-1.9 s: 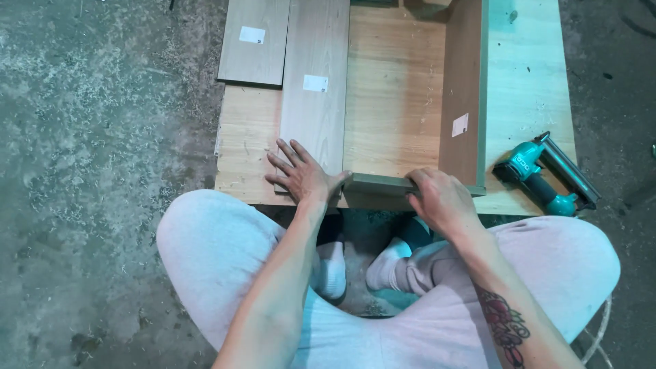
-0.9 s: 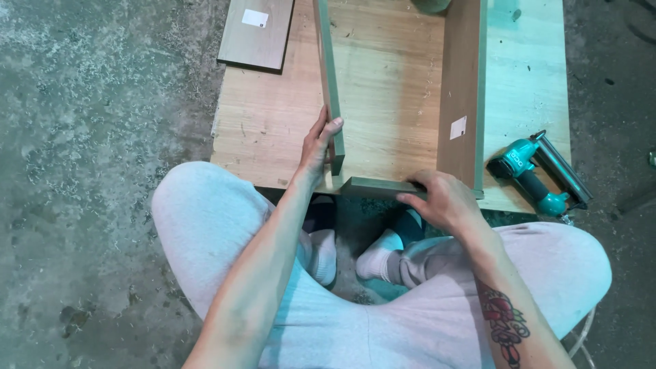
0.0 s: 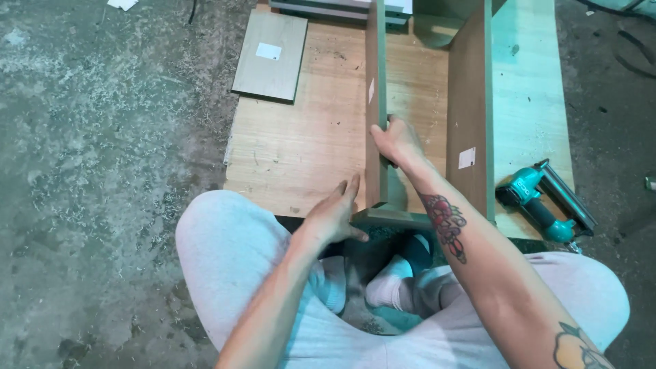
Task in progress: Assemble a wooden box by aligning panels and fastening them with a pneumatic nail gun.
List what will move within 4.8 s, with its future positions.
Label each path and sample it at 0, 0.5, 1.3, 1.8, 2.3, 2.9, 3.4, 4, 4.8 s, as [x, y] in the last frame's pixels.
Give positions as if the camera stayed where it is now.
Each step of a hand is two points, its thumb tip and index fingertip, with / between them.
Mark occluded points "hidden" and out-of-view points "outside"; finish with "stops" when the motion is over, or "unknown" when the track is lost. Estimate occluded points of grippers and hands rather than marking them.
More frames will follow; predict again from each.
long wooden side panel with white label: [376, 97] [372, 93] [367, 98] [366, 94] [369, 98] [371, 98] [370, 99] [371, 100] [381, 113]
left hand: [364, 241]/[355, 176] [352, 211]/[355, 183] [357, 209]/[356, 187] [356, 212]/[353, 190] [356, 210]/[353, 194] [355, 213]/[354, 192] [354, 212]/[353, 194] [356, 211]/[354, 194] [363, 215]/[352, 184]
right hand: [373, 128]/[383, 131] [369, 115]/[374, 127] [366, 112]/[372, 124] [367, 112]/[374, 117] [371, 114]/[376, 120] [372, 113]/[379, 118] [372, 114]/[376, 117] [373, 115]/[378, 120] [577, 150]/[572, 142]

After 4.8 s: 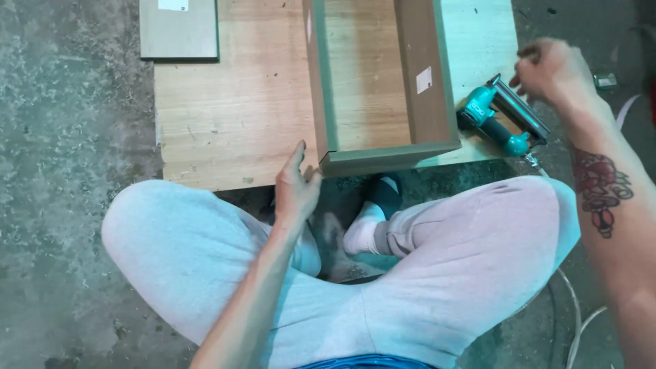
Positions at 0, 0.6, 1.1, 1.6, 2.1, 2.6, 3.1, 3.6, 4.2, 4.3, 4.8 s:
long wooden side panel with white label: [317, 56] [317, 56] [315, 48] [310, 62] [301, 74] [313, 64] [314, 58] [319, 61] [322, 49] [322, 49] [309, 55]
partly assembled wooden box frame: [425, 77] [425, 77] [418, 72] [414, 90] [415, 102] [417, 91] [422, 85] [422, 82] [420, 62] stops
teal pneumatic nail gun: [500, 116] [499, 110] [493, 116] [493, 116] [493, 116] [493, 116] [493, 116] [493, 116] [494, 116] [495, 124] [491, 130]
left hand: [318, 173]/[301, 143] [304, 157]/[295, 132] [339, 146]/[313, 124] [327, 150]/[307, 125] [322, 167]/[307, 146] [324, 158]/[305, 136] [327, 154]/[309, 136] [330, 156]/[316, 140] [328, 184]/[334, 126] [329, 183]/[333, 125] [326, 170]/[332, 139]
right hand: [526, 65]/[520, 57] [480, 121]/[500, 101] [439, 122]/[425, 138] [436, 144]/[426, 153] [451, 149]/[442, 146] [447, 139]/[438, 162] [447, 128]/[434, 139] [455, 116]/[427, 135] [479, 135]/[496, 113] [482, 138]/[503, 119] [479, 150]/[486, 124]

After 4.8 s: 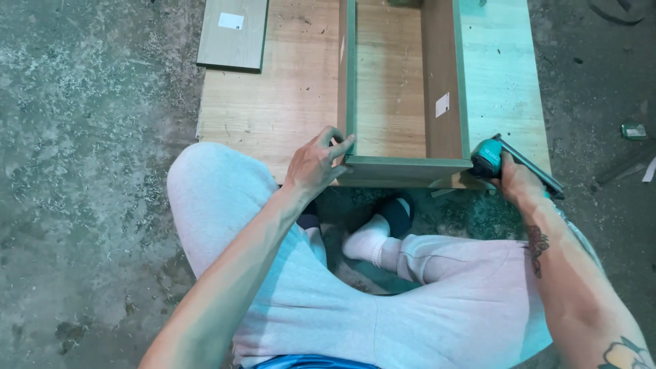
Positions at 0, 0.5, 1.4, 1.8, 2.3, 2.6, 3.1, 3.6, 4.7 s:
teal pneumatic nail gun: [509, 164] [509, 161] [509, 161] [509, 161] [509, 161] [509, 161] [509, 161] [498, 157] [484, 140]
left hand: [345, 168]/[355, 139] [345, 167]/[355, 138] [345, 157]/[347, 143] [342, 157]/[347, 144] [341, 155]/[347, 144] [341, 154]/[345, 142] [347, 162]/[345, 146] [343, 156]/[366, 120] [347, 144]/[359, 133]
right hand: [495, 181]/[505, 157] [423, 152]/[428, 128] [345, 99]/[354, 108] [342, 100]/[356, 104] [343, 100]/[357, 108] [345, 97]/[358, 102] [481, 71]/[480, 73] [507, 181]/[512, 155] [357, 155]/[356, 138]

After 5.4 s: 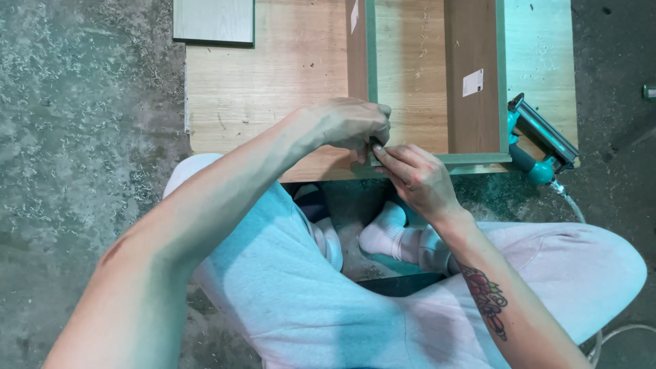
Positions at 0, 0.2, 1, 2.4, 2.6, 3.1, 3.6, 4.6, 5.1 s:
left hand: [362, 157]/[369, 151] [364, 157]/[367, 150] [358, 162]/[368, 151] [363, 149]/[377, 140] [366, 151]/[377, 129] [364, 166]/[375, 114] stops
right hand: [377, 164]/[375, 152] [378, 163]/[375, 152] [374, 161]/[375, 153] [379, 159]/[378, 151] [377, 158]/[376, 150] [373, 160]/[372, 150] [372, 159]/[370, 149] [371, 157]/[365, 141] [370, 169]/[365, 150]

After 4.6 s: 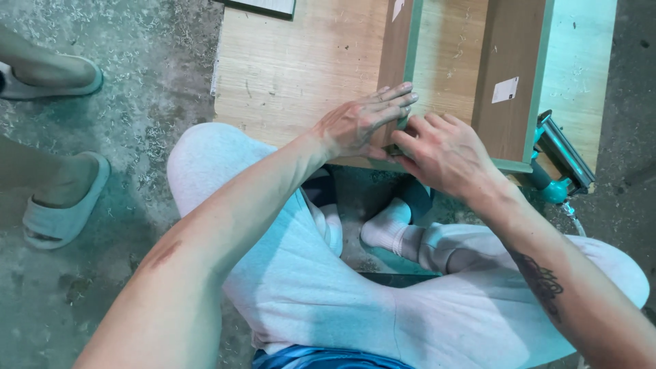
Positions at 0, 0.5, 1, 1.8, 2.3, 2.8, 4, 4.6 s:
long wooden side panel with white label: [402, 39] [402, 38] [400, 42] [395, 45] [399, 43] [391, 41] stops
teal pneumatic nail gun: [559, 156] [559, 156] [559, 156] [559, 156] [555, 148] [588, 165] [553, 154] [539, 95]
right hand: [401, 154]/[399, 136] [398, 165]/[395, 147] [402, 162]/[405, 149] [543, 192]/[562, 160] [513, 174]/[541, 158] [611, 173]/[609, 153] [534, 168]/[571, 133] [531, 110]/[547, 76]

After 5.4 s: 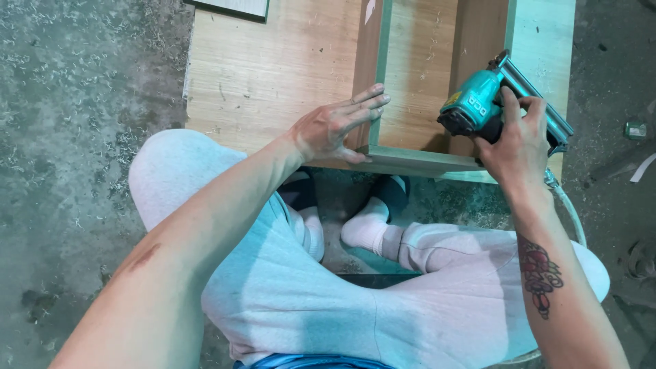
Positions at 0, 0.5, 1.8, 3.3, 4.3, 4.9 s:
right hand: [480, 136]/[506, 88] [474, 141]/[510, 96] [474, 140]/[512, 92] [366, 131]/[383, 147] [365, 133]/[382, 147] [375, 157]/[372, 139]

